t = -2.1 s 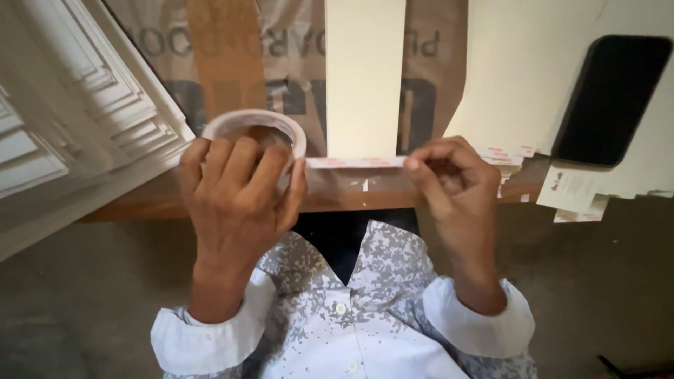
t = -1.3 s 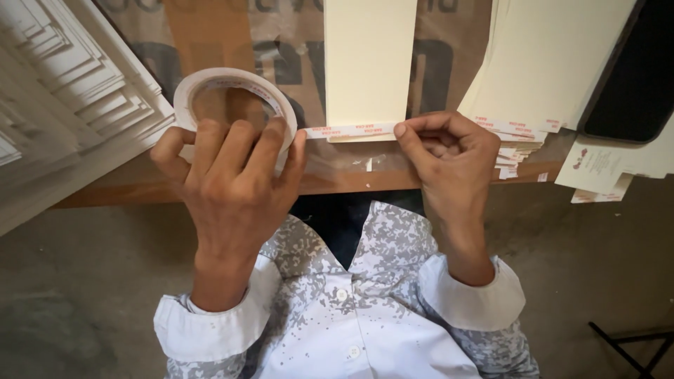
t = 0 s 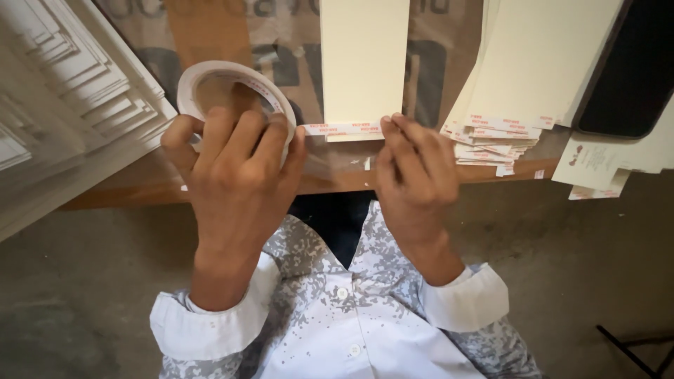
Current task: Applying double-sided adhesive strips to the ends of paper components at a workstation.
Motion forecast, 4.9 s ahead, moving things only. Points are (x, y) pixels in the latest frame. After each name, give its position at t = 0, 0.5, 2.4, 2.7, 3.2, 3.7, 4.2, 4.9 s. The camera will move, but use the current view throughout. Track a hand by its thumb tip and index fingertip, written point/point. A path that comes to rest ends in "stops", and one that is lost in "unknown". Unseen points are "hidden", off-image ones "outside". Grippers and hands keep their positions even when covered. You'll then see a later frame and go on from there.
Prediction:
roll of double-sided tape: (236, 113) (246, 108) (275, 136) (292, 133) (324, 141) (305, 135) (259, 115) (263, 101)
long cream paper strip: (364, 63) (364, 63) outside (566, 30) stops
left hand: (293, 132)/(279, 131) (300, 133)/(285, 128) (283, 178)/(285, 169) (306, 178)/(301, 163) (366, 194)/(354, 175) (332, 169)/(321, 141) (318, 127)/(298, 122) (317, 125)/(304, 123)
right hand: (392, 141)/(390, 121) (387, 164)/(345, 126) (520, 164)/(531, 125) (414, 168)/(440, 112) (396, 154)/(404, 107) (421, 138)/(423, 133) (406, 121)/(410, 120) (405, 113)/(411, 115)

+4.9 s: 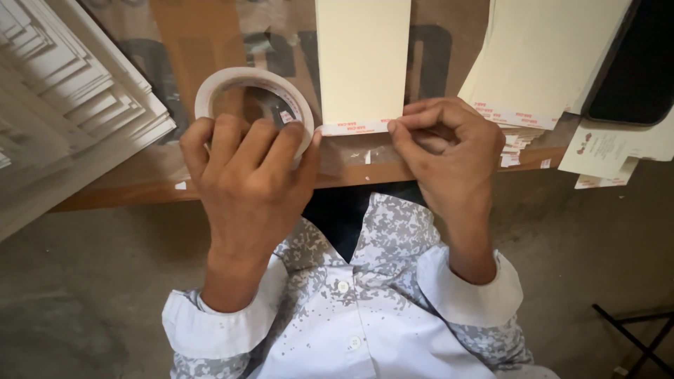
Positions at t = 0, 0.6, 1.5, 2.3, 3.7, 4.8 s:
roll of double-sided tape: (254, 118) (254, 118) (238, 186) (189, 181) (317, 177) (248, 142)
long cream paper strip: (362, 63) (362, 63) (362, 63) outside (591, 42) (591, 42)
left hand: (309, 138)/(295, 137) (306, 139)/(295, 138) (296, 195)/(278, 191) (245, 185)/(212, 184) (372, 198)/(345, 193) (308, 144)/(283, 137)
right hand: (396, 122)/(401, 123) (387, 140)/(388, 125) (363, 161)/(345, 116) (478, 141)/(471, 96) (377, 186)/(376, 172) (417, 140)/(416, 138)

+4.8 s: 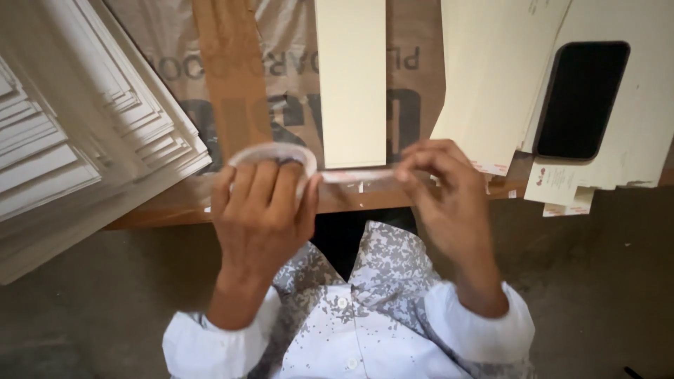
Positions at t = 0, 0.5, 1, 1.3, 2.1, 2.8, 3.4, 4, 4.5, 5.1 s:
roll of double-sided tape: (272, 173) (271, 158) (268, 157) (269, 155) (268, 155) (278, 158) (254, 212) (263, 204) (335, 189) (295, 182)
long cream paper strip: (353, 81) (353, 81) (353, 81) (353, 81) (353, 81) (353, 81) (351, 98) (479, 56) (498, 88) (498, 88)
left hand: (316, 174)/(297, 169) (316, 159)/(301, 159) (315, 158)/(302, 159) (316, 158)/(301, 157) (315, 159)/(300, 161) (320, 171)/(311, 171) (296, 213)/(280, 212) (289, 206)/(268, 194) (342, 222)/(345, 197) (325, 193)/(312, 178)
right hand: (399, 171)/(399, 170) (387, 151)/(389, 150) (381, 152)/(387, 150) (379, 151)/(388, 151) (370, 182)/(365, 156) (339, 183)/(329, 151) (355, 170)/(361, 128) (508, 186)/(501, 164) (374, 205)/(384, 173) (386, 179)/(390, 177)

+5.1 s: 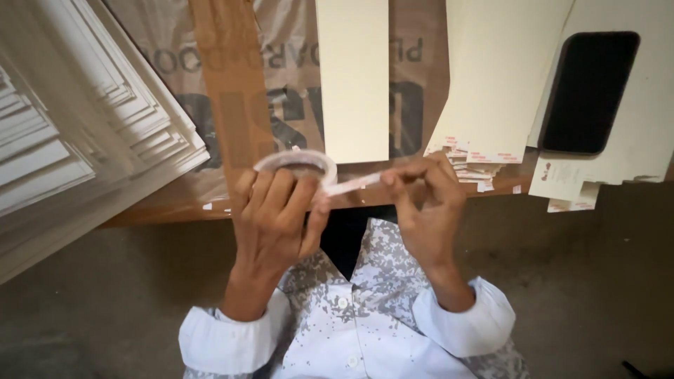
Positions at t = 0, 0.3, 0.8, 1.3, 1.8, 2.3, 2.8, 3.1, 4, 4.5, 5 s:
roll of double-sided tape: (295, 178) (275, 151) (276, 147) (277, 146) (275, 146) (277, 143) (274, 150) (262, 180) (258, 183) (338, 183) (289, 178)
long cream paper strip: (354, 78) (354, 78) (354, 78) (354, 78) (354, 78) (354, 78) (354, 78) (354, 78) outside (511, 97) (511, 97)
left hand: (326, 189)/(312, 174) (325, 156)/(297, 161) (325, 156)/(301, 163) (323, 158)/(304, 164) (322, 157)/(302, 161) (322, 156)/(304, 164) (318, 162)/(305, 177) (308, 196)/(293, 197) (258, 192)/(252, 186) (352, 223)/(344, 195) (330, 217)/(312, 185)
right hand: (387, 174)/(391, 172) (389, 155)/(394, 156) (386, 153)/(392, 153) (383, 151)/(409, 169) (374, 175)/(377, 153) (359, 186)/(345, 153) (353, 187)/(335, 141) (346, 187)/(335, 140) (530, 189)/(516, 162) (430, 196)/(438, 157) (397, 190)/(402, 186)

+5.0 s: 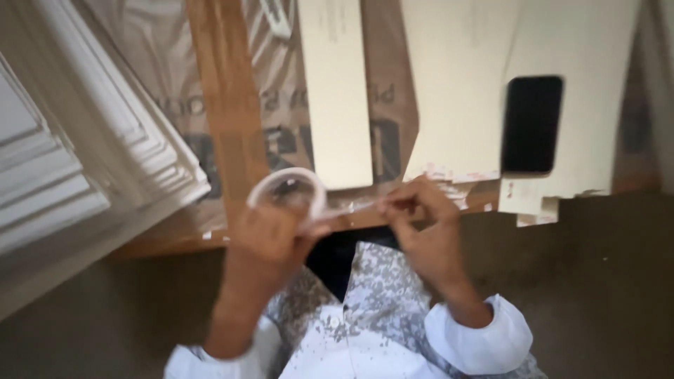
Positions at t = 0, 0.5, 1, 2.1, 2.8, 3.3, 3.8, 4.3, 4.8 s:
roll of double-sided tape: (286, 200) (274, 184) (277, 177) (280, 174) (282, 180) (285, 199) (253, 237) (252, 233) (259, 238)
long cream paper strip: (337, 92) (337, 92) (337, 92) (337, 92) (337, 92) (337, 92) (337, 92) (345, 27) (418, 16)
left hand: (323, 233)/(307, 205) (311, 194)/(301, 188) (315, 191)/(305, 182) (315, 190)/(307, 184) (318, 190)/(311, 200) (326, 207)/(320, 206) (294, 238)/(276, 238) (284, 236)/(269, 226) (286, 238)/(273, 231)
right hand: (380, 208)/(384, 204) (377, 189)/(380, 188) (375, 183)/(379, 183) (364, 211)/(362, 183) (360, 223)/(333, 183) (345, 225)/(332, 182) (341, 211)/(357, 160) (357, 217)/(352, 180) (457, 201)/(446, 187)

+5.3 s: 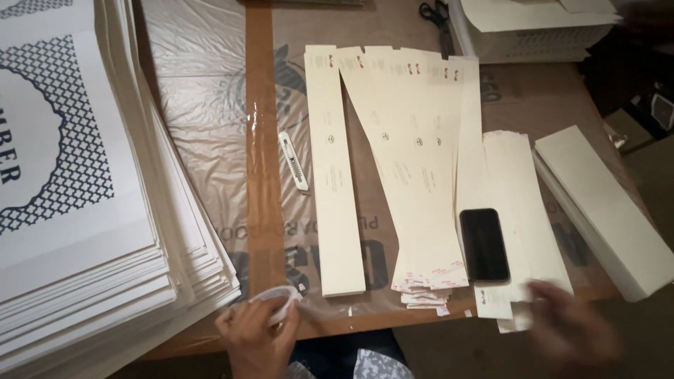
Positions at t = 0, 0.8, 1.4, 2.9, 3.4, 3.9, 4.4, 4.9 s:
roll of double-sided tape: (272, 305) (272, 304) (282, 307) (287, 283) (308, 282) (317, 279) (315, 285) (289, 280)
left hand: (295, 307)/(285, 301) (294, 305)/(284, 300) (306, 307)/(296, 298) (294, 315)/(321, 278) (307, 311)/(323, 290) (328, 313)/(327, 290) (319, 317)/(332, 293) (312, 296)/(304, 285)
right hand: (512, 299)/(522, 285) (627, 338)/(616, 304) (422, 301)/(432, 261) (492, 281)/(507, 245) (406, 302)/(399, 280) (341, 294)/(347, 260) (354, 291)/(360, 285) (369, 287)/(369, 285)

